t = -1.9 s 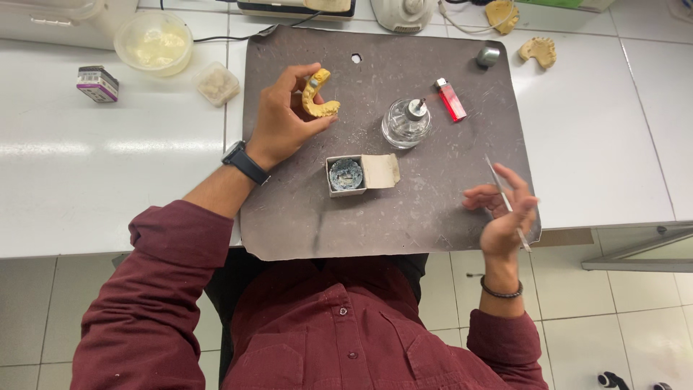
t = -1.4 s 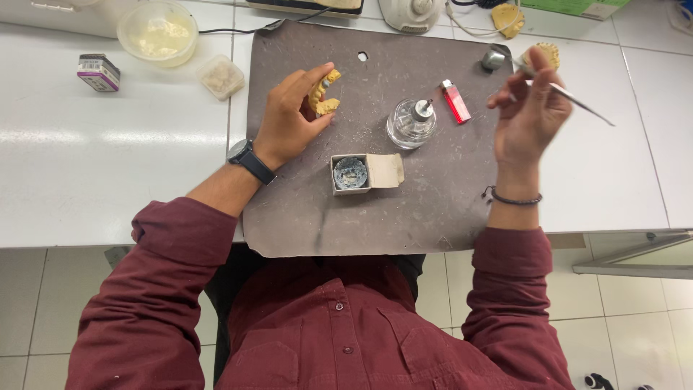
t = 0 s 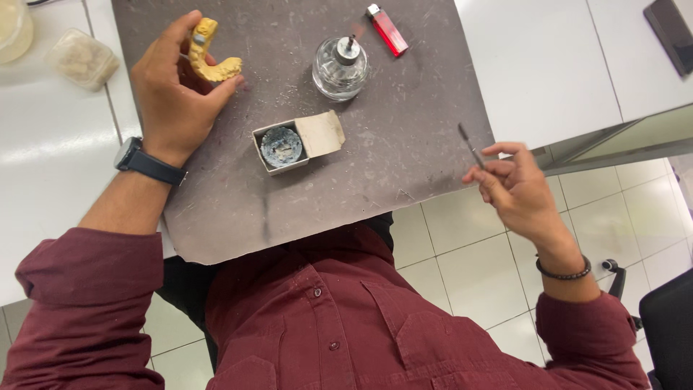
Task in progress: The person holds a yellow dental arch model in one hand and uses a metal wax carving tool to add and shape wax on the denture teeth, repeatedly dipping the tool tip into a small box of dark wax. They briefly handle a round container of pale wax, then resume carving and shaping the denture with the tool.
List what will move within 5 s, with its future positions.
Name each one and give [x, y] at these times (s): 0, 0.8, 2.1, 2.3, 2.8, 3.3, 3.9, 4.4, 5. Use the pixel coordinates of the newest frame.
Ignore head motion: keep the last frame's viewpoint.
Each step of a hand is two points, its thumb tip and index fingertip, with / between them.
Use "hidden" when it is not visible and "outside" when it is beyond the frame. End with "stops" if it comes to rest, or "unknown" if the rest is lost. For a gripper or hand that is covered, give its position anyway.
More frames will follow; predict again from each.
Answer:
yellow dental arch model: [206, 58] [204, 59] [212, 44] [215, 41] [217, 34] [235, 52] [246, 56] stops
metal wax carving tool: [483, 168] [471, 198] [536, 42] [551, 5] [436, 19] [439, 32] [432, 45] [436, 47] [442, 46]
left hand: [237, 81]/[200, 22] [236, 79]/[201, 22] [244, 67]/[204, 5] [246, 67]/outside [246, 60]/outside [268, 79]/outside [277, 89]/[243, 6] stops
right hand: [483, 167]/[486, 152] [469, 191]/[466, 198] [679, 69]/[636, 81] outside/[534, 18] outside/[424, 8] [404, 8]/[424, 17] [394, 28]/[418, 32] [401, 27]/[421, 32] [406, 25]/[428, 33]

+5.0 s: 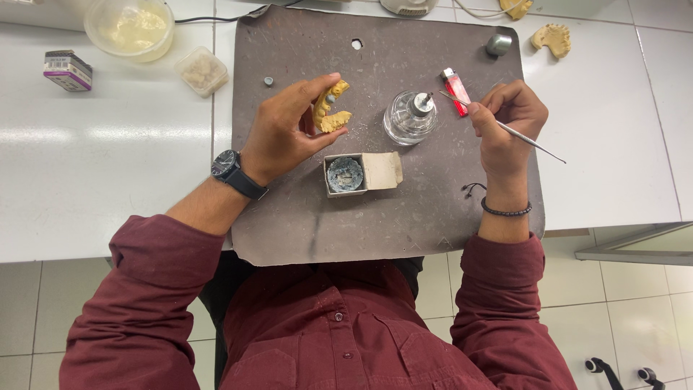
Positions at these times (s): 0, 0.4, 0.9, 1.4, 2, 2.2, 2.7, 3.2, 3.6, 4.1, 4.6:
yellow dental arch model: [328, 108] [323, 102] [301, 95] [304, 92] [303, 94] [305, 94] [315, 102] [316, 102] [323, 110] stops
metal wax carving tool: [502, 127] [498, 128] [410, 176] [408, 169] [409, 167] [413, 167] [501, 131] [489, 128] [416, 129] [408, 134] [405, 138]
left hand: [345, 136]/[338, 74] [344, 129]/[336, 65] [338, 128]/[322, 66] [341, 119]/[323, 62] [337, 121]/[318, 67] [328, 118]/[307, 70] [337, 128]/[323, 80] [338, 129]/[322, 81] [346, 132]/[328, 89] [339, 125]/[326, 90] [336, 126]/[327, 92]
right hand: [472, 103]/[491, 113] [466, 108]/[485, 112] [375, 177]/[388, 172] [377, 168]/[392, 170] [378, 166]/[393, 169] [381, 165]/[393, 166] [469, 103]/[483, 112] [460, 99]/[474, 105] [372, 108]/[388, 104] [371, 110]/[385, 114] [366, 113]/[380, 118]

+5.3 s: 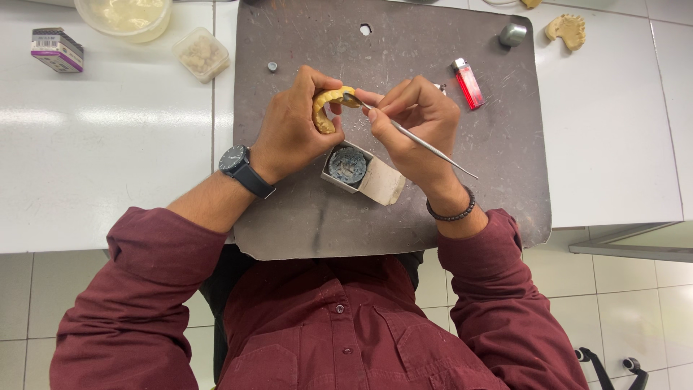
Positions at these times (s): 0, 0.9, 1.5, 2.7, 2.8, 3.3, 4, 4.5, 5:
yellow dental arch model: [329, 104] [308, 78] [315, 81] [317, 75] [316, 75] [331, 94] [337, 100] stops
metal wax carving tool: [412, 136] [473, 141] [476, 139] [417, 167] [417, 166] [486, 143] [425, 148] stops
left hand: [342, 118]/[334, 83] [345, 110]/[314, 55] [344, 105]/[313, 53] [345, 98]/[314, 48] [344, 98]/[315, 48] [356, 123]/[334, 71] [366, 123]/[332, 80] stops
right hand: [375, 106]/[387, 112] [458, 116]/[470, 117] [461, 114]/[473, 117] [386, 160]/[396, 162] [386, 160]/[397, 162] [446, 121]/[457, 121] [390, 116]/[402, 129] [386, 113]/[397, 124] [384, 113]/[395, 124]

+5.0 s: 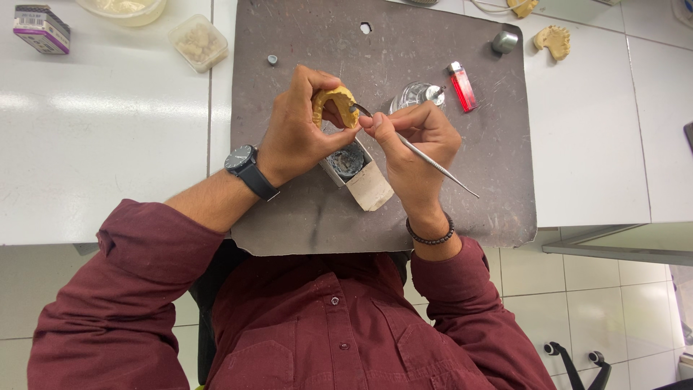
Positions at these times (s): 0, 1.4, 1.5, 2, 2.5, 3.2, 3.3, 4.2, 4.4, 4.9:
yellow dental arch model: [336, 103] [334, 102] [334, 102] [331, 97] [327, 83] [330, 74] [331, 73] [339, 72] stops
metal wax carving tool: [416, 151] [415, 151] [415, 151] [484, 157] [478, 145] [460, 135] [461, 135] [411, 163] [411, 161] [410, 158]
left hand: [361, 128]/[333, 82] [359, 127]/[330, 83] [359, 126]/[330, 83] [360, 122]/[327, 76] [354, 115]/[330, 56] [351, 107]/[333, 41] [352, 108]/[333, 42] [359, 108]/[340, 36] stops
right hand: [380, 114]/[390, 126] [380, 114]/[390, 127] [380, 115]/[390, 126] [448, 116]/[458, 127] [467, 121]/[475, 124] [448, 116]/[455, 111] [448, 116]/[455, 111] [377, 155]/[385, 156] [380, 153]/[388, 155] [379, 150]/[388, 153]

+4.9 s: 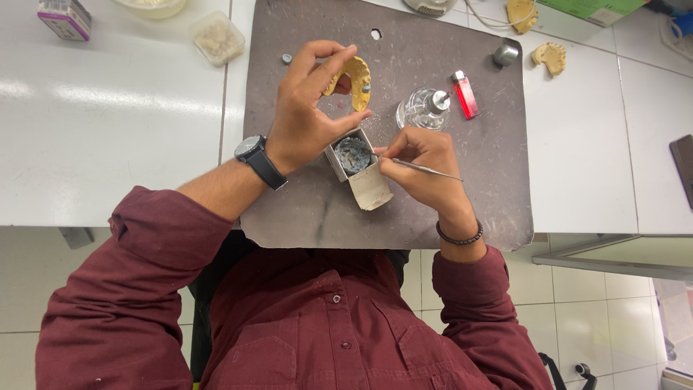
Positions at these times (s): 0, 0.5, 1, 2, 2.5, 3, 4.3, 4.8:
yellow dental arch model: [351, 79] [351, 81] [353, 84] [355, 83] [355, 84] [354, 84] [358, 86] [370, 105]
metal wax carving tool: [414, 166] [484, 147] [484, 146] [415, 174] [425, 179] [475, 147] [479, 156] [457, 160]
left hand: [368, 115]/[357, 47] [367, 117]/[357, 50] [367, 115]/[361, 54] [366, 117]/[362, 53] [367, 117]/[362, 54] [366, 118]/[362, 54] [366, 120]/[364, 56] [373, 134]/[377, 77]
right hand: [384, 157]/[394, 161] [467, 115]/[476, 124] [467, 113]/[476, 121] [384, 164]/[392, 164] [393, 164]/[400, 167] [461, 120]/[470, 125] [460, 125]/[469, 127] [422, 130]/[439, 143]

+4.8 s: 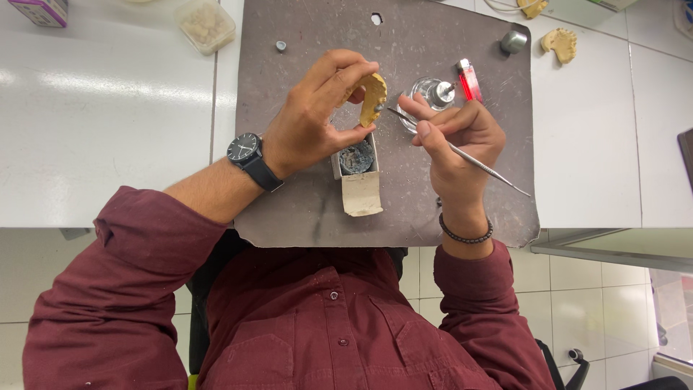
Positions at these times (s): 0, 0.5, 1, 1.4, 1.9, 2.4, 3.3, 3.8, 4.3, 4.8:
yellow dental arch model: [369, 94] [360, 98] [362, 98] [362, 98] [362, 98] [355, 79] [347, 72] stops
metal wax carving tool: [459, 152] [435, 156] [436, 155] [436, 154] [440, 156] [489, 144] [473, 146] [479, 148] [419, 178] [420, 172]
left hand: [372, 125]/[376, 64] [376, 123]/[366, 77] [376, 124]/[370, 80] [377, 124]/[369, 78] [378, 125]/[369, 79] [370, 110]/[362, 43] [367, 112]/[354, 40] [368, 109]/[353, 37] stops
right hand: [424, 121]/[441, 134] [411, 119]/[422, 133] [408, 118]/[421, 132] [409, 116]/[422, 131] [411, 118]/[425, 134] [480, 118]/[491, 121] [463, 119]/[472, 123] [466, 119]/[474, 119] [380, 162]/[391, 163] [383, 155]/[392, 160]

